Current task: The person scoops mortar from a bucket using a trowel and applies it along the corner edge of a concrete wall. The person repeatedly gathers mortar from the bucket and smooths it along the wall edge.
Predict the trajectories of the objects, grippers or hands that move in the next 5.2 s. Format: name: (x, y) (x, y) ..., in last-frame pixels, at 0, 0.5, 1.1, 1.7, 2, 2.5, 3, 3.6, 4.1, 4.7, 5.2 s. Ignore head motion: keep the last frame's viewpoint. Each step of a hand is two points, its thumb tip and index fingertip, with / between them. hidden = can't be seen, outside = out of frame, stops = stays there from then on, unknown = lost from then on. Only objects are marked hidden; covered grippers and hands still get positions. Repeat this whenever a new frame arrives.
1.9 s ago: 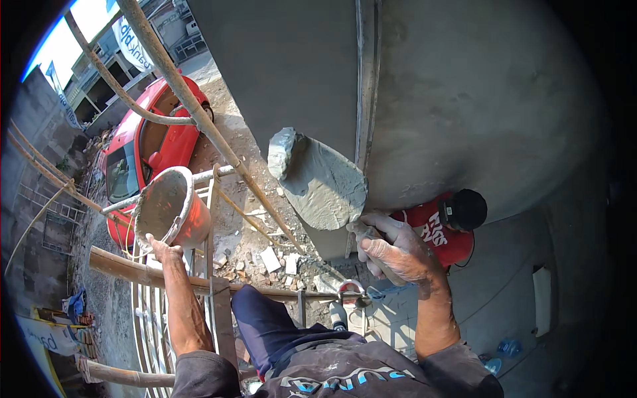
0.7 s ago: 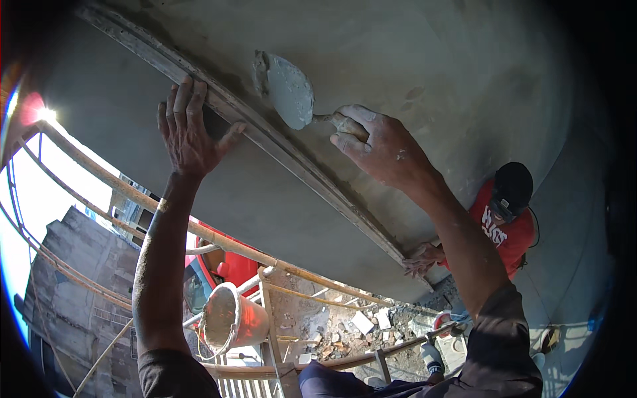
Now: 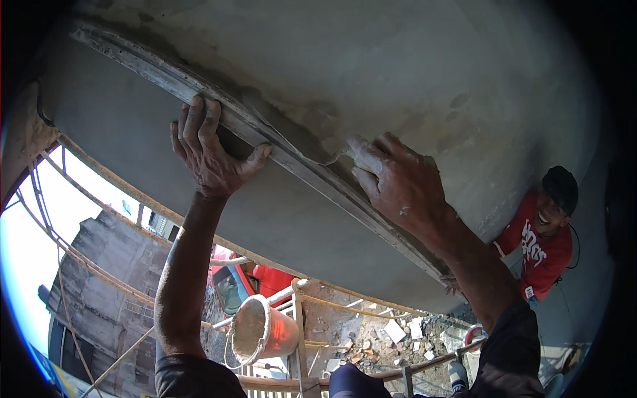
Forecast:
steel masonry trowel: (307, 144) (342, 170) (335, 185) (300, 144) (285, 138) (322, 148) (296, 174) (280, 139) (320, 161) (365, 295) (267, 336)
left hand: (273, 146)/(215, 102) (270, 148)/(212, 101) (267, 149)/(208, 101) (271, 150)/(210, 102) (271, 152)/(211, 101) (270, 148)/(209, 101) (270, 150)/(212, 101) (270, 150)/(211, 101) (269, 147)/(210, 101) (263, 119)/(214, 88) unknown
right hand: (359, 173)/(356, 143) (395, 198)/(393, 173) (385, 212)/(380, 187) (352, 174)/(350, 146) (347, 168)/(340, 142) (375, 178)/(374, 151) (362, 194)/(358, 162) (348, 168)/(339, 140) (370, 185)/(366, 162) (400, 320)/(394, 297) (295, 334)/(293, 320)

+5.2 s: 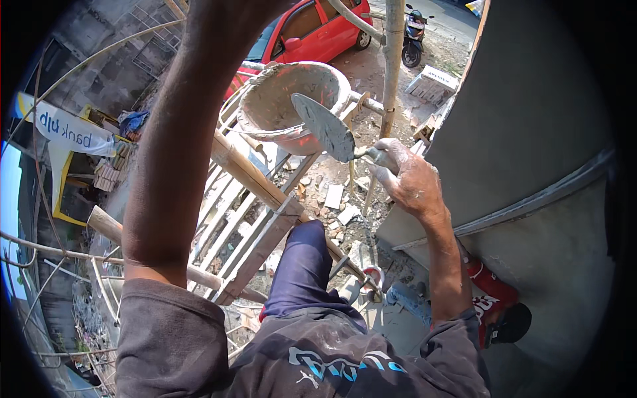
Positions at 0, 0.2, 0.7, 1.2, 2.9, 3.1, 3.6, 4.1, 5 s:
steel masonry trowel: (331, 133) (311, 88) (292, 117) (285, 108) (568, 241) (563, 210) (551, 201) (538, 199) (530, 203)
right hand: (374, 170)/(382, 150) (353, 104)/(356, 93) (317, 111)/(317, 110) (311, 110)/(323, 114) (538, 292)/(542, 278) (547, 254)/(557, 248) (536, 240)/(550, 239) (521, 233)/(535, 235) (514, 237)/(526, 237)

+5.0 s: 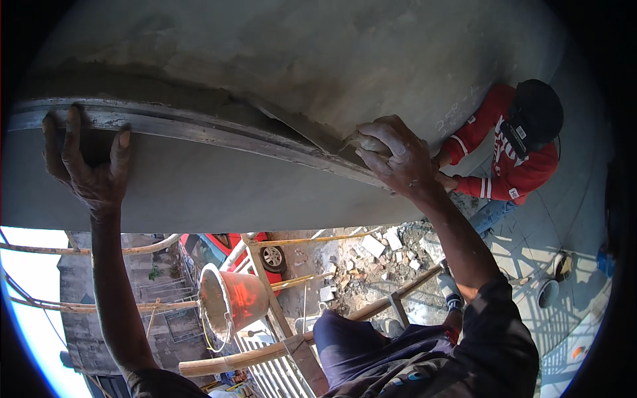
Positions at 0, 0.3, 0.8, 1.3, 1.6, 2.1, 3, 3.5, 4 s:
steel masonry trowel: (309, 131) (273, 130) (252, 116) (250, 142) (211, 109) (290, 139) (270, 129) (293, 161) (317, 137)
right hand: (362, 152)/(362, 131) (343, 151)/(339, 129) (328, 144)/(327, 121) (337, 152)/(332, 124) (300, 115)/(297, 94) (354, 159)/(351, 139) (341, 137)/(337, 119) (367, 174)/(365, 154) (365, 151)/(365, 133)

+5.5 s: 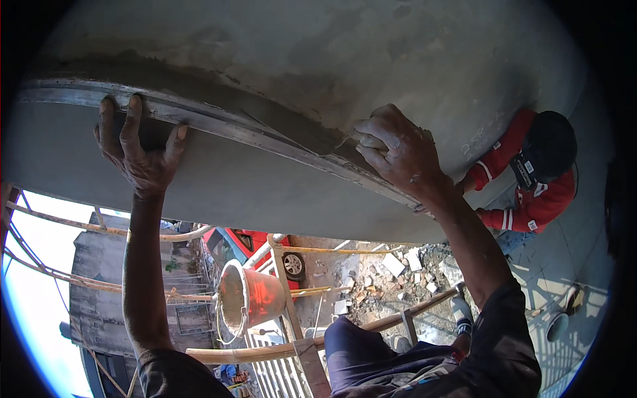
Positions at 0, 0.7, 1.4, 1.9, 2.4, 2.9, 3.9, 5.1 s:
steel masonry trowel: (302, 133) (234, 109) (203, 90) (222, 109) (220, 104) (177, 106) (135, 67) (228, 111)
right hand: (364, 147)/(361, 129) (314, 135)/(311, 106) (271, 86)/(267, 66) (304, 135)/(302, 104) (296, 113)/(287, 87) (259, 123)/(251, 94) (204, 73)/(206, 41) (293, 118)/(290, 91)

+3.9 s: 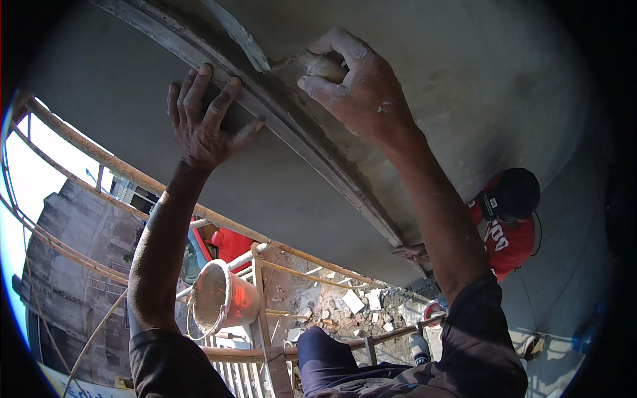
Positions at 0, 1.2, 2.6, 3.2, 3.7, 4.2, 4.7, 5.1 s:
steel masonry trowel: (251, 50) (296, 119) (353, 178) (352, 162) (338, 163) (279, 70) (252, 75) (271, 88)
right hand: (307, 86)/(313, 62) (342, 142)/(347, 122) (386, 204)/(391, 191) (383, 188)/(390, 172) (378, 193)/(382, 176) (332, 107)/(338, 86) (315, 104)/(320, 80) (318, 111)/(324, 90)

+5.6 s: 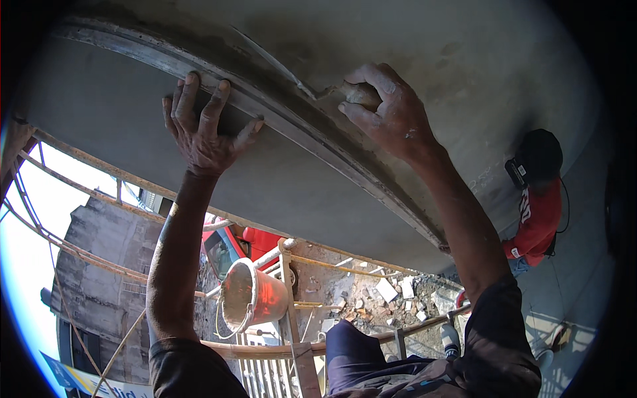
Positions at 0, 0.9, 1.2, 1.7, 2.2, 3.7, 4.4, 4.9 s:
steel masonry trowel: (291, 78) (331, 131) (381, 177) (402, 200) (418, 217) (403, 230) (419, 216) (399, 196)
left hand: (262, 120)/(227, 81) (258, 111)/(225, 75) (254, 110)/(223, 75) (247, 111)/(218, 76) (242, 107)/(215, 77) (218, 104)/(193, 80) unknown
right hand: (345, 104)/(349, 81) (378, 153)/(379, 133) (411, 197)/(414, 183) (425, 219)/(428, 207) (440, 241)/(446, 226) (397, 252)/(387, 256) (440, 233)/(443, 223) (427, 222)/(426, 215)

